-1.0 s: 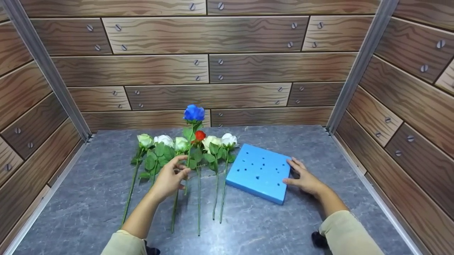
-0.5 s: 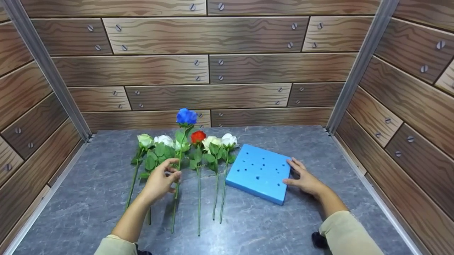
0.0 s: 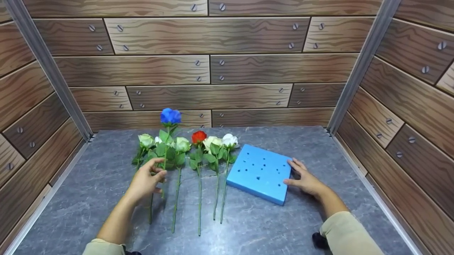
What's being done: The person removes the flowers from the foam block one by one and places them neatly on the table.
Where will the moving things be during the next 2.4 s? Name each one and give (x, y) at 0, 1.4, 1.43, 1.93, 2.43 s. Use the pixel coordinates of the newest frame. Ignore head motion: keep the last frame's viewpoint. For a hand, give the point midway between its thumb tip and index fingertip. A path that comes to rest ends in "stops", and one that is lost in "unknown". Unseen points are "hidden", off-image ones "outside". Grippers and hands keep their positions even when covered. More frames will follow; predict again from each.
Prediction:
blue rose with green stem: (167, 150) (128, 163) (128, 164) (118, 175) (118, 180)
left hand: (175, 168) (137, 179) (136, 179) (127, 187) (126, 193)

